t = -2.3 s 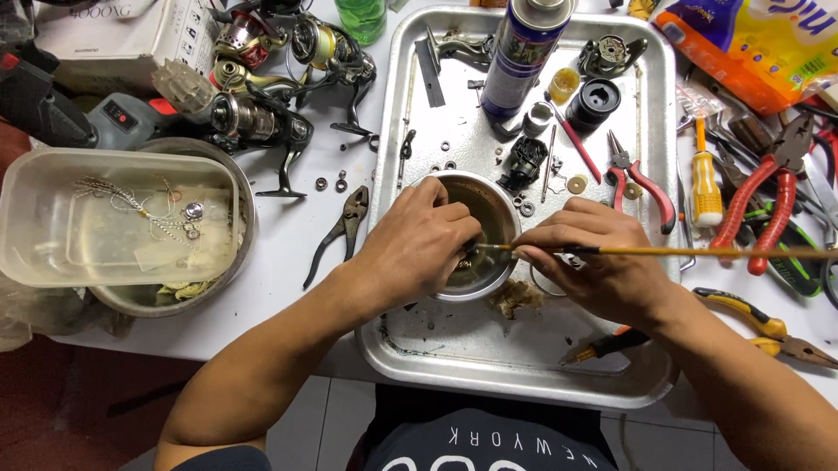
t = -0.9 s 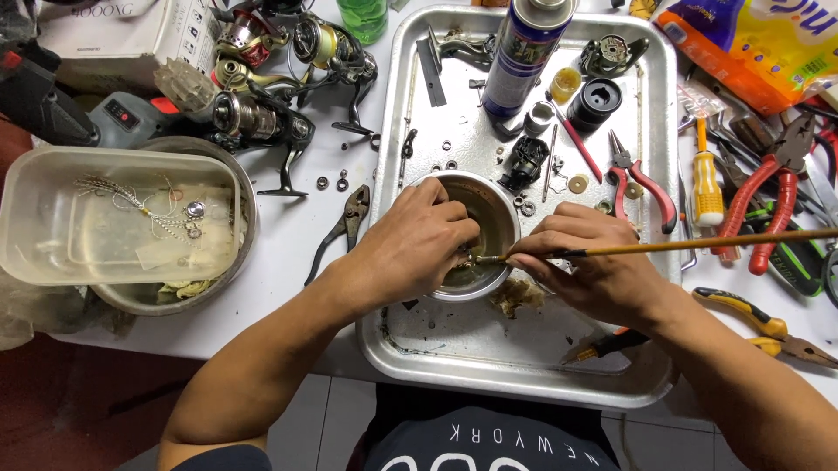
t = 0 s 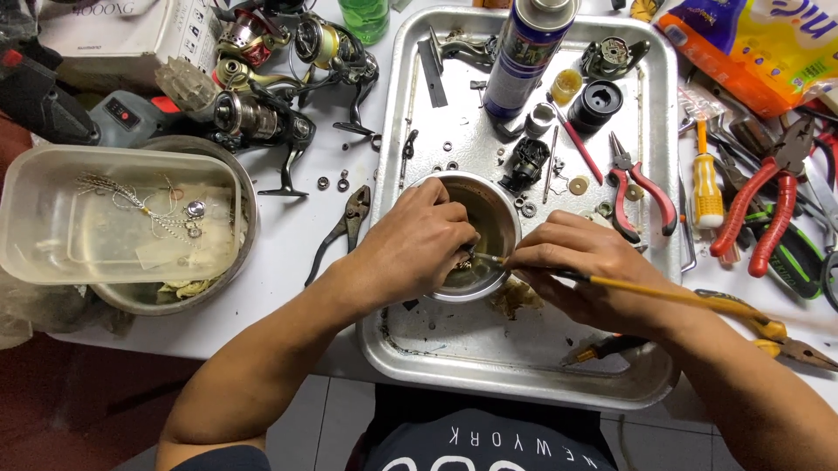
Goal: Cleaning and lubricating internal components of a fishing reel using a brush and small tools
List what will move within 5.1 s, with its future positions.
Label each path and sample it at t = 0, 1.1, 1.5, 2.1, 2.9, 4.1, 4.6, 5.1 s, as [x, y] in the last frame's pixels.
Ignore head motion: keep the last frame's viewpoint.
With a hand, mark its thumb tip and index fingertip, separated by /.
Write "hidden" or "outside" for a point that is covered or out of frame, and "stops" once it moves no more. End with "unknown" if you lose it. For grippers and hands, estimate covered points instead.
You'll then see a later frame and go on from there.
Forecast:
long yellow-handled paintbrush: [647, 290] [646, 294] [650, 286] [659, 258] [656, 261] [655, 229] [653, 223] [652, 248]
right hand: [517, 268]/[507, 268] [515, 265]/[501, 267] [516, 262]/[505, 262] [520, 255]/[511, 255] [517, 255]/[507, 255] [521, 245]/[509, 244] [523, 241]/[509, 240] [517, 250]/[510, 249]

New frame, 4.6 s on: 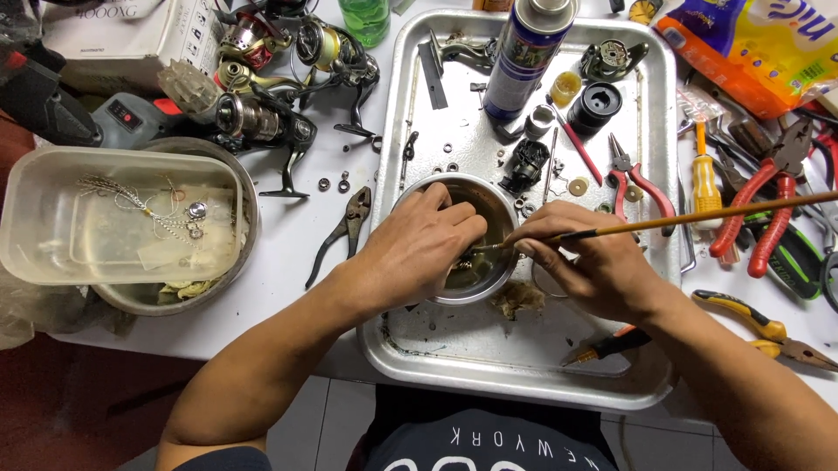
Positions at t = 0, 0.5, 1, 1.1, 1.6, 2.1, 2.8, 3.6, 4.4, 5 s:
long yellow-handled paintbrush: [652, 224] [651, 248] [650, 251] [649, 259] [651, 243] [650, 231] [640, 317] [628, 339] [648, 274] [652, 261]
left hand: [452, 255]/[473, 238] [460, 262]/[468, 242] [457, 257]/[468, 241] [458, 257]/[468, 242] [456, 261]/[470, 244] [454, 257]/[482, 227] [450, 246]/[484, 206] [449, 244]/[479, 208] [451, 251]/[488, 214] [448, 255]/[495, 210]
right hand: [523, 242]/[509, 240] [516, 251]/[510, 249] [514, 254]/[505, 252] [511, 255]/[503, 256] [517, 249]/[507, 251] [516, 244]/[505, 245] [521, 276]/[503, 275] [514, 274]/[498, 273] [517, 258]/[503, 258] [516, 254]/[503, 254]

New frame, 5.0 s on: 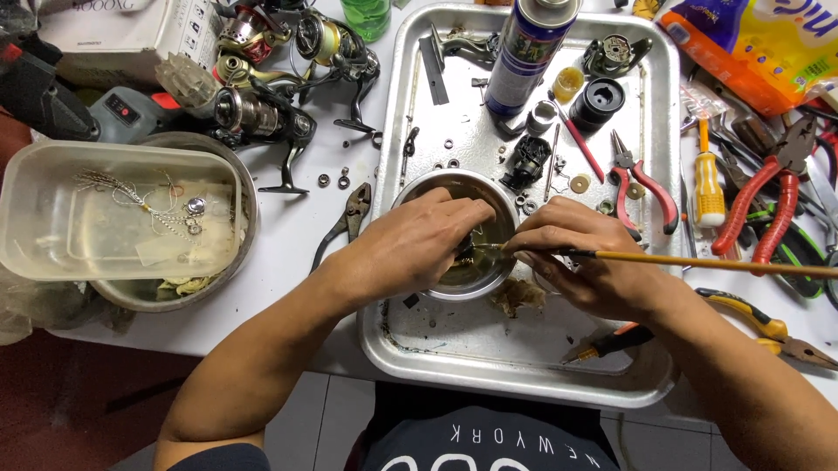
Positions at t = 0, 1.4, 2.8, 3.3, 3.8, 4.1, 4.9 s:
long yellow-handled paintbrush: [655, 259] [652, 239] [654, 245] [651, 278] [655, 275] [652, 252] [658, 265]
left hand: [448, 252]/[496, 207] [456, 255]/[494, 213] [452, 254]/[494, 218] [451, 256]/[496, 221] [457, 256]/[499, 217] [449, 253]/[498, 220] [475, 251]/[480, 242]

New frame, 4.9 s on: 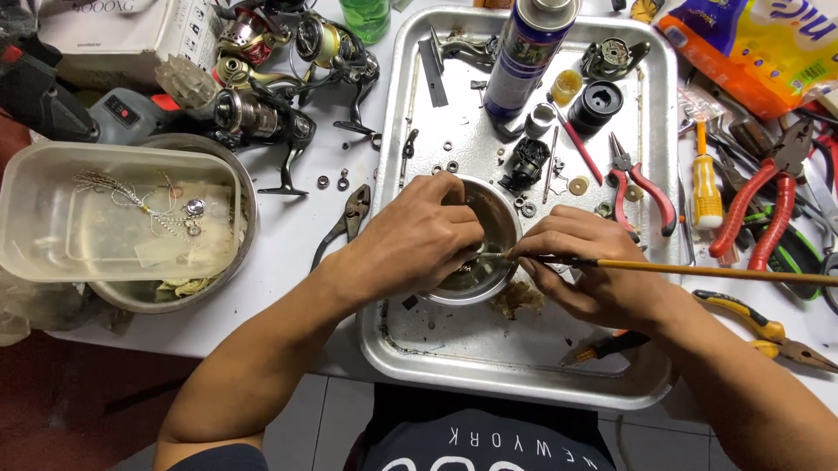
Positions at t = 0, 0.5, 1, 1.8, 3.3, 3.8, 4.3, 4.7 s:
long yellow-handled paintbrush: [656, 267] [654, 283] [651, 293] [635, 334] [633, 330] stops
right hand: [519, 261]/[511, 257] [518, 266]/[511, 264] [514, 268]/[506, 266] [517, 274]/[505, 277] [520, 282]/[508, 285] [525, 282]/[503, 280] stops

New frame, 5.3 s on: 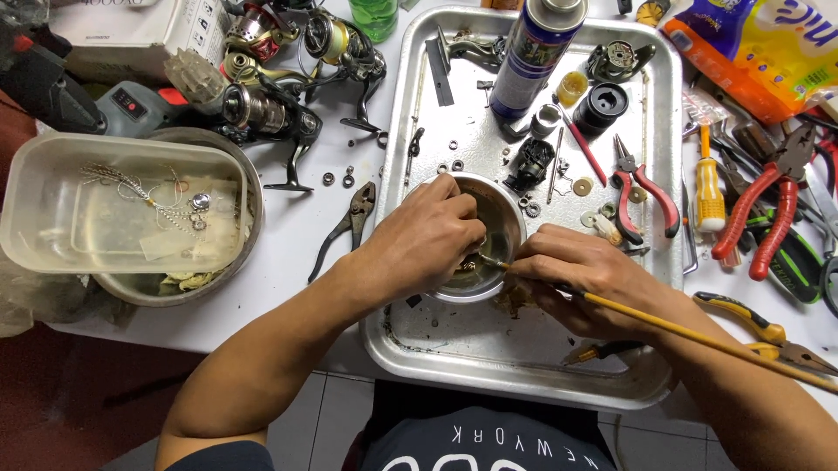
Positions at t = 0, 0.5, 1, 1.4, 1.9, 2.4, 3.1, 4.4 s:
long yellow-handled paintbrush: [642, 317] [644, 313] [651, 291] [652, 291] [685, 233] [682, 285] [655, 322] [669, 294]
small round metal gear: [477, 247] [474, 243] [470, 247] [471, 248] [477, 235] [482, 234] [481, 225] [471, 240]
left hand: [472, 245]/[474, 242] [464, 245]/[476, 240] [463, 248]/[474, 241] [460, 246]/[476, 239] [466, 246]/[482, 232] [465, 234]/[499, 217] [473, 225]/[494, 207] [451, 235]/[513, 202]
right hand: [522, 283]/[508, 281] [519, 273]/[502, 270] [527, 269]/[515, 269] [525, 265]/[514, 266] [559, 235]/[541, 238] [586, 257]/[563, 250] [556, 275]/[535, 269] [535, 255]/[525, 254]

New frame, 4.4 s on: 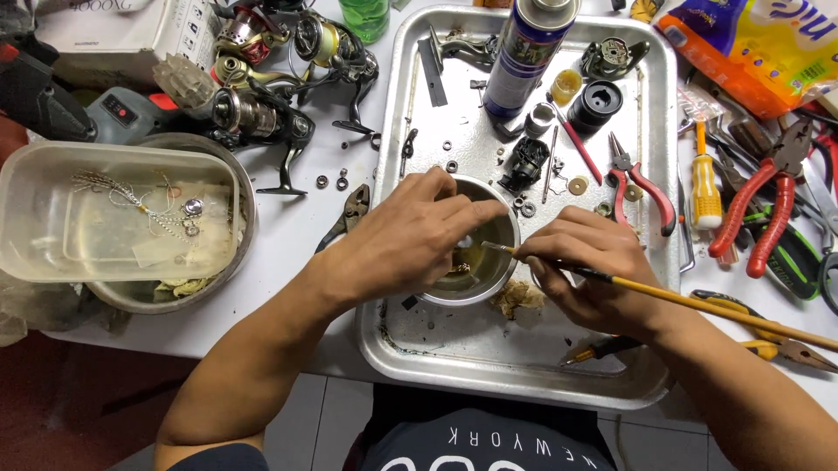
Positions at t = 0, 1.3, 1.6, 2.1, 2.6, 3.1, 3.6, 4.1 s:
long yellow-handled paintbrush: [661, 294] [650, 270] [651, 255] [655, 247] [656, 262] [649, 278] [650, 290] [653, 272]
left hand: [444, 237]/[505, 203] [458, 260]/[458, 244] [456, 261]/[459, 245] [459, 259]/[459, 244] stops

